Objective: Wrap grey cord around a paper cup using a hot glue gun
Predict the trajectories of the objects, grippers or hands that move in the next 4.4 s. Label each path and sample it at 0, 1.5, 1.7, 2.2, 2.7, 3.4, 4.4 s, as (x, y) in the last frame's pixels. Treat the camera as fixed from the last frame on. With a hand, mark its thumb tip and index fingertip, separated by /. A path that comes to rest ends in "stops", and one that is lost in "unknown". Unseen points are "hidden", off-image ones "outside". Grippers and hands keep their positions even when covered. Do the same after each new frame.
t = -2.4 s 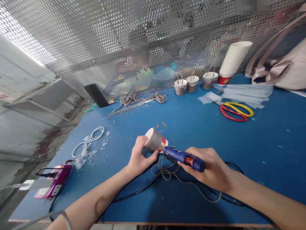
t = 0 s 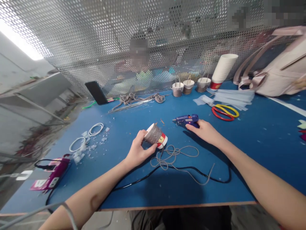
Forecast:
cord-wrapped red and white paper cup: (155, 135) (158, 143) (159, 146) (160, 146) (160, 146) (160, 145) (161, 148)
grey cord: (171, 157) (171, 165) stops
left hand: (156, 144)/(151, 140) (160, 148)/(154, 148) (162, 150)/(156, 149) (161, 150)/(155, 151) (160, 150)/(155, 150) (161, 151)/(156, 148) (154, 143)/(152, 151)
right hand: (187, 124)/(189, 126) (168, 148)/(166, 151) (168, 147)/(168, 153) (168, 149)/(170, 154) (170, 148)/(172, 154) (171, 146)/(172, 152) (168, 148)/(171, 148)

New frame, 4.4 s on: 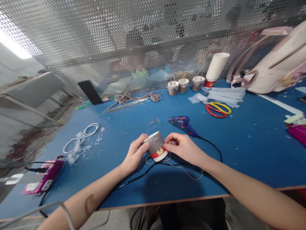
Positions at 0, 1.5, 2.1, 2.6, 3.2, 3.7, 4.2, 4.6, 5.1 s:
cord-wrapped red and white paper cup: (156, 146) (156, 138) (157, 140) (156, 140) (155, 140) (151, 135) (150, 133) (147, 130) (146, 129)
blue hot glue gun: (182, 123) (182, 123) (182, 123) (182, 123) (182, 123) (182, 123) (182, 123) (180, 122) (172, 135)
grey cord: (166, 162) (166, 158) (166, 159) (167, 160) (167, 160) (159, 158) (164, 154) stops
left hand: (149, 142)/(147, 149) (155, 146)/(153, 141) (156, 148)/(156, 143) (156, 148)/(154, 144) (155, 148)/(152, 146) (150, 142)/(146, 142) (148, 140)/(145, 140) (147, 137)/(143, 138) (146, 136)/(143, 135)
right hand: (163, 146)/(165, 146) (165, 144)/(163, 148) (165, 144)/(164, 148) (165, 144)/(165, 148) (165, 144)/(164, 147) (163, 153)/(159, 151) (194, 120)/(192, 118) (179, 127)/(179, 128) (167, 141)/(172, 145)

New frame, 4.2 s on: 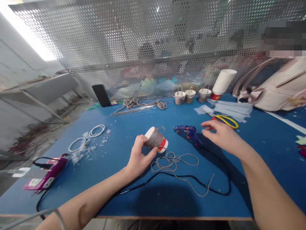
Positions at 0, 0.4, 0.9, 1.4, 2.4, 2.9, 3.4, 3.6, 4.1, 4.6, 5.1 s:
cord-wrapped red and white paper cup: (156, 139) (154, 136) (152, 135) (152, 135) (153, 137) stops
blue hot glue gun: (188, 133) (186, 131) (179, 144) (175, 148) (179, 145) (180, 146) (181, 143) (182, 144) (182, 141) (184, 131) (185, 133)
right hand: (201, 131)/(199, 128) (185, 137)/(185, 137) (173, 150)/(178, 154) (171, 152)/(179, 158) (174, 150)/(182, 156) (175, 150)/(182, 156) (176, 148)/(184, 155) (176, 148)/(185, 155) (177, 146)/(188, 155) (181, 133)/(183, 135) (180, 140)/(181, 132)

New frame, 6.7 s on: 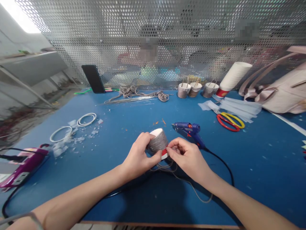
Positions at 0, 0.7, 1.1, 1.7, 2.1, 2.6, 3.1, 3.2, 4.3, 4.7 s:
cord-wrapped red and white paper cup: (158, 142) (159, 143) (158, 144) (158, 144) (160, 145) (160, 139) (159, 134) (159, 134) (159, 143) (158, 139)
left hand: (158, 150)/(156, 145) (160, 151)/(154, 150) (159, 150)/(152, 149) (158, 149)/(152, 148) (151, 141)/(149, 149) (152, 139)/(156, 141) (154, 145)/(159, 141) (156, 144)/(159, 140) (161, 149)/(159, 142) (158, 147)/(152, 146)
right hand: (168, 149)/(168, 152) (169, 149)/(171, 152) (168, 148)/(170, 152) (170, 147)/(171, 150) (169, 142)/(171, 149) (167, 148)/(168, 143) (171, 147)/(170, 150) (171, 146)/(169, 150) (170, 148)/(167, 151) (173, 148)/(168, 151)

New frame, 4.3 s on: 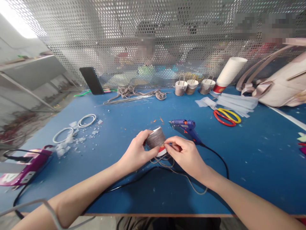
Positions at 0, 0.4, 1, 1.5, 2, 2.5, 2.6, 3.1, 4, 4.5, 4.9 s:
cord-wrapped red and white paper cup: (156, 140) (155, 136) (152, 133) (152, 135) (153, 136) (154, 135) (155, 134) (157, 135) (152, 128) (154, 131) (149, 126)
blue hot glue gun: (185, 127) (185, 127) (185, 127) (185, 127) (185, 127) (185, 127) (185, 127) (185, 127) (185, 127) (185, 124) (179, 131)
grey cord: (165, 161) (165, 159) (168, 158) (168, 158) (168, 158) (162, 159) (162, 158) (164, 159) (169, 156) stops
left hand: (158, 146)/(156, 140) (155, 144)/(149, 143) (151, 140)/(146, 139) (152, 141)/(147, 138) (154, 144)/(146, 141) (154, 141)/(149, 140) (154, 143)/(150, 141) (156, 147)/(153, 141) (153, 138)/(148, 135) (154, 139)/(149, 137) (150, 136)/(146, 133)
right hand: (166, 145)/(164, 147) (169, 144)/(164, 148) (205, 121)/(201, 119) (186, 132)/(188, 123) (187, 133)/(192, 130) (166, 147)/(164, 143) (163, 147)/(162, 144) (167, 144)/(165, 149) (207, 127)/(203, 121) (181, 129)/(181, 131) (175, 137)/(180, 139)

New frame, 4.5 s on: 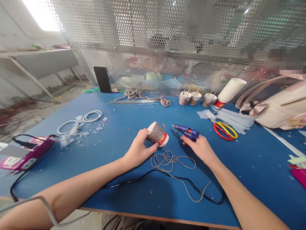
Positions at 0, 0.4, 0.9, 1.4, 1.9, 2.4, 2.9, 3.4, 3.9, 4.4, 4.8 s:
cord-wrapped red and white paper cup: (157, 134) (153, 130) stops
blue hot glue gun: (187, 132) (183, 137) (179, 146) (177, 147) (178, 146) (177, 148) (177, 148) (178, 147) (179, 146) (182, 140) (182, 139)
right hand: (182, 136)/(181, 138) (177, 143)/(181, 146) (174, 150)/(176, 151) (172, 151)/(174, 151) (173, 151)/(175, 151) (173, 151)/(174, 151) (173, 151)/(175, 151) (173, 151)/(175, 151) (174, 149)/(176, 151) (175, 146)/(182, 151) (176, 145)/(186, 153)

